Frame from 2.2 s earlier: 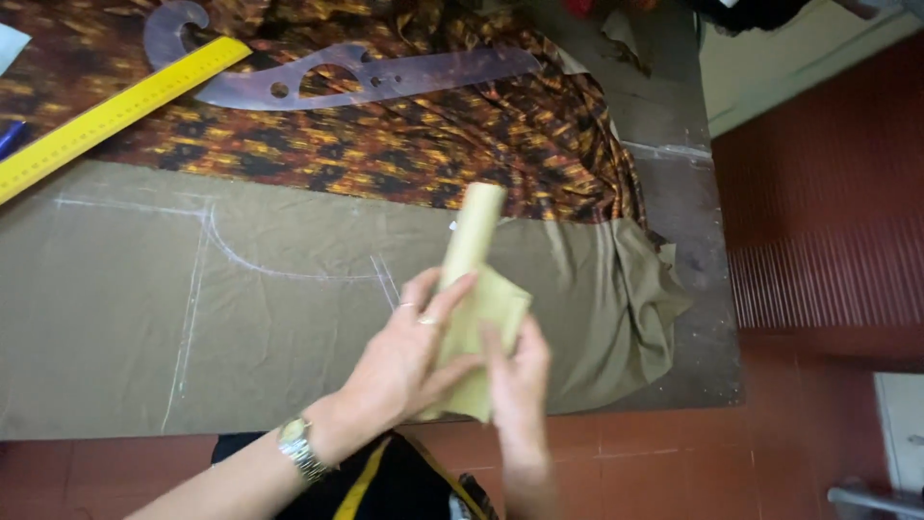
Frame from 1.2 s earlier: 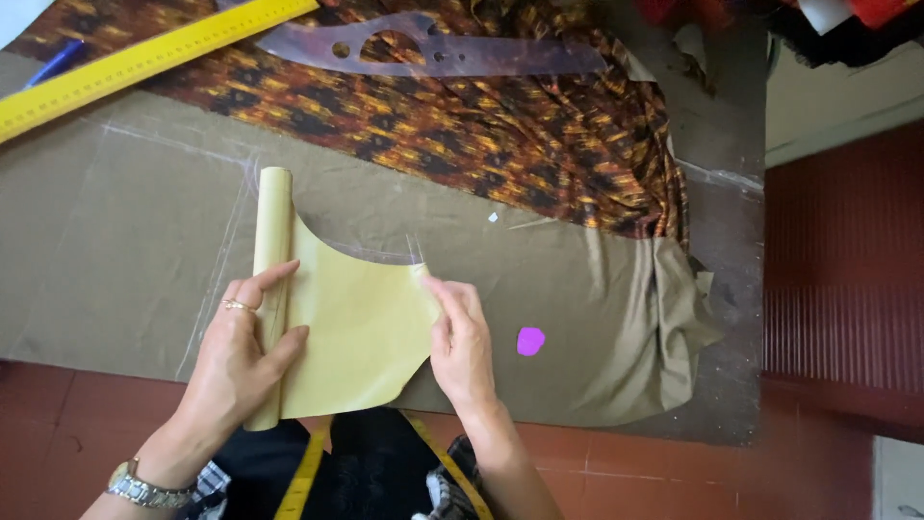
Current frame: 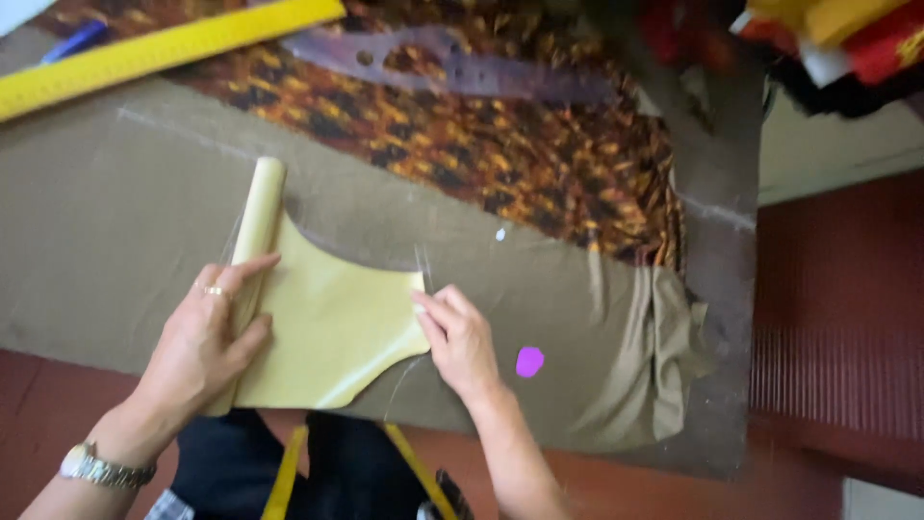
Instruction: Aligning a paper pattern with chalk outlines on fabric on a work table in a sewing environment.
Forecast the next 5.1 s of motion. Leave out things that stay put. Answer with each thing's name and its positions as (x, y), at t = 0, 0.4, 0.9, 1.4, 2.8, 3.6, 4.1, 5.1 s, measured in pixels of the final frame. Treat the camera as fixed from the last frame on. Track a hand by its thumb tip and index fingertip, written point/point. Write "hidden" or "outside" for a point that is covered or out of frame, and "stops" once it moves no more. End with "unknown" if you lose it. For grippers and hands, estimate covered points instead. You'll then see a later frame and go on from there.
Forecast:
right hand: (421, 312)/(412, 293) (419, 311)/(415, 286) (415, 315)/(414, 290) (411, 337)/(411, 301) (425, 334)/(416, 306) (429, 343)/(421, 315) (430, 344)/(421, 314) (430, 347)/(422, 307)

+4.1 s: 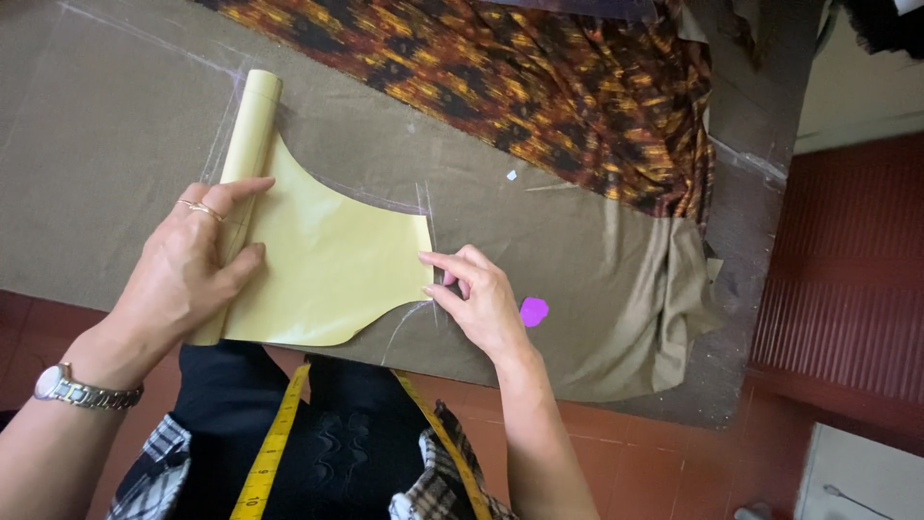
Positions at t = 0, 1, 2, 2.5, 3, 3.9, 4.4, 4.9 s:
partly rolled yellow paper pattern: (306, 241) (308, 244) (343, 240) (337, 244) (347, 243) stops
left hand: (253, 254)/(266, 186) (256, 256)/(271, 188) (350, 352)/(356, 333) (333, 395)/(351, 336) (331, 368)/(359, 329) (333, 388)/(358, 337) (331, 386)/(358, 336) (327, 379)/(355, 340)

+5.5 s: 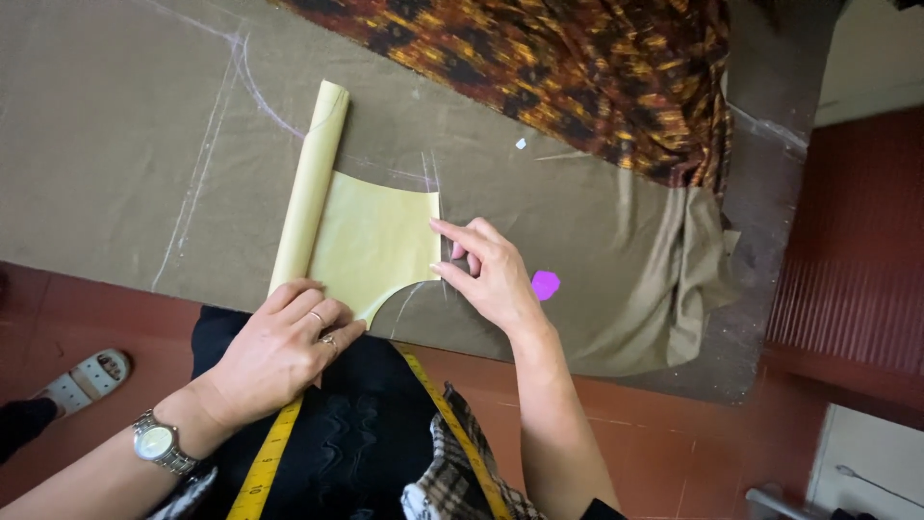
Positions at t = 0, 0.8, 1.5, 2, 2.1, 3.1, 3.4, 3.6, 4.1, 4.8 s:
left hand: (350, 361)/(352, 327) (335, 345)/(365, 325) (334, 345)/(368, 328) (336, 345)/(368, 328) (338, 346)/(368, 328) (342, 344)/(350, 330) (349, 366)/(349, 332) (348, 374)/(352, 333) (353, 343)/(346, 335) (372, 293)/(409, 281)
right hand: (439, 271)/(433, 225) (440, 252)/(431, 228) (435, 258)/(430, 247) (433, 263)/(436, 259) (436, 265)/(436, 258) (441, 284)/(432, 245) stops

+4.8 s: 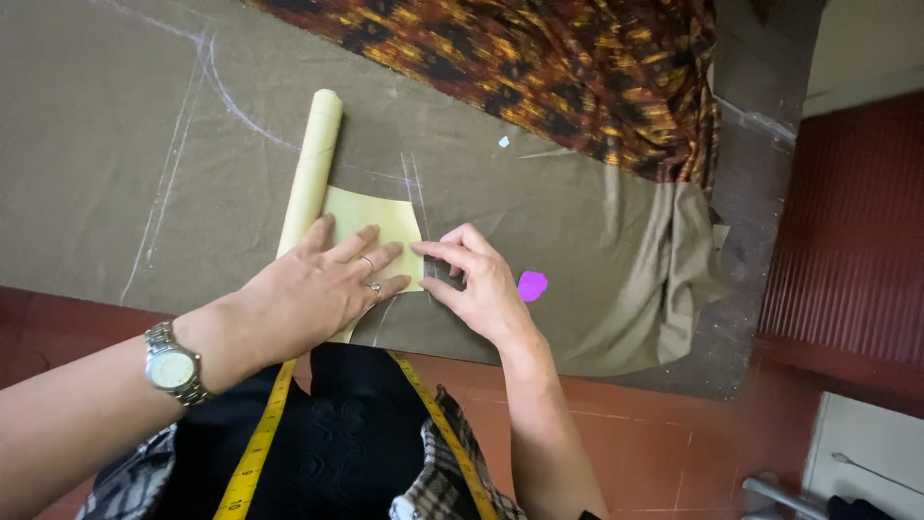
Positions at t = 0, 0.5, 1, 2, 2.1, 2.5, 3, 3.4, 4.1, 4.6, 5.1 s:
partly rolled yellow paper pattern: (344, 224) (340, 224) hidden hidden hidden (347, 224) (349, 224) (348, 223) (353, 225) (346, 225) (331, 243)
right hand: (422, 286)/(414, 249) (440, 262)/(438, 261) (436, 256)/(429, 262) (426, 296)/(427, 295) (427, 295)/(427, 296) (431, 296)/(428, 297) (430, 298)/(428, 297) (432, 296)/(430, 294) (443, 275)/(442, 272) (417, 270)/(397, 228) (369, 305)/(392, 241)

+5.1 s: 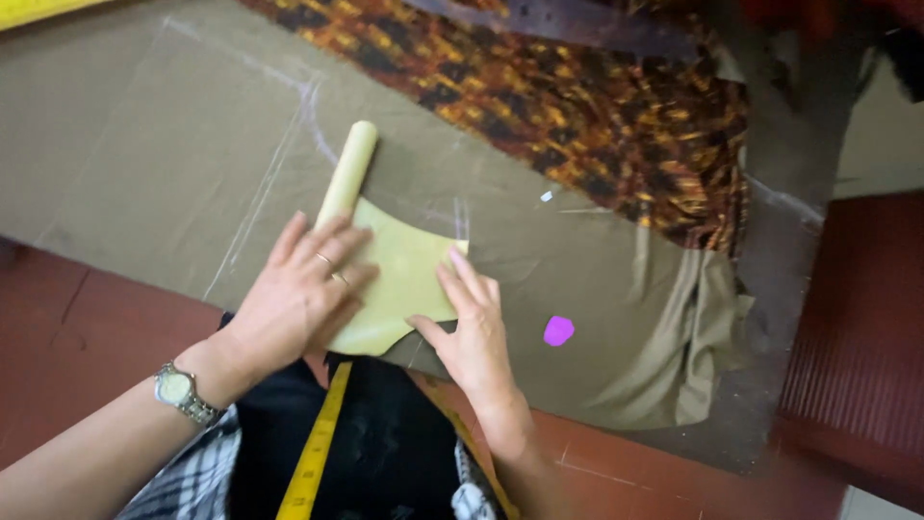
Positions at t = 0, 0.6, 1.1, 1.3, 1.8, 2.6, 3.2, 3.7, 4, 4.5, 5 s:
partly rolled yellow paper pattern: (384, 263) (341, 258) (343, 253) (343, 246) (343, 246) (346, 242) (304, 221) (302, 222) (299, 224) (299, 220) (298, 230)
left hand: (357, 307)/(374, 268) (286, 274)/(291, 185) (284, 270)/(307, 225) (281, 264)/(304, 225) (281, 259)/(308, 221) (293, 271)/(305, 211) (219, 224)/(255, 194) (222, 228)/(241, 171) (217, 230)/(238, 169) (214, 228)/(236, 169) (205, 226)/(249, 173)
right hand: (410, 322)/(438, 268) (374, 346)/(433, 266) (373, 347)/(432, 273) (372, 343)/(430, 273) (371, 340)/(428, 273) (374, 339)/(431, 271) (366, 343)/(426, 272) stops

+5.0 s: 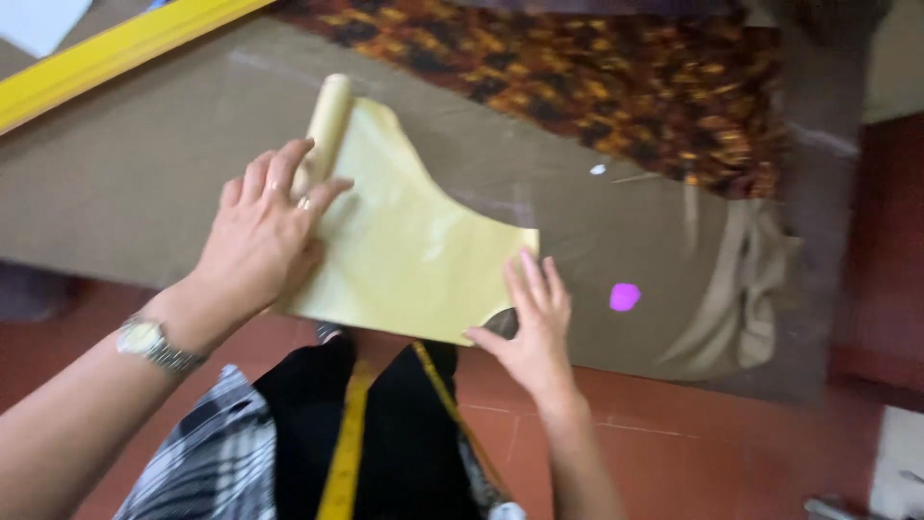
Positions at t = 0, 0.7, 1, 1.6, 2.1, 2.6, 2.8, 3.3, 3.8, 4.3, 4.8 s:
partly rolled yellow paper pattern: (387, 237) (406, 235) (412, 236) (454, 251) (455, 249) (457, 251) (455, 250) (454, 250) (460, 249) (455, 249) (452, 249)
left hand: (308, 246)/(340, 191) (355, 275)/(416, 251) (398, 314)/(451, 264) (427, 290)/(483, 291) (459, 293)/(515, 298) (455, 288)/(517, 303) (452, 287)/(518, 300) stops
right hand: (462, 334)/(505, 263) (467, 337)/(512, 264) (468, 340)/(514, 266) (471, 351)/(521, 270) (496, 338)/(554, 263) (537, 331)/(534, 308) (540, 329)/(539, 307) (538, 338)/(533, 315) (542, 335)/(540, 315) (539, 311)/(542, 314) (537, 313)/(535, 316)

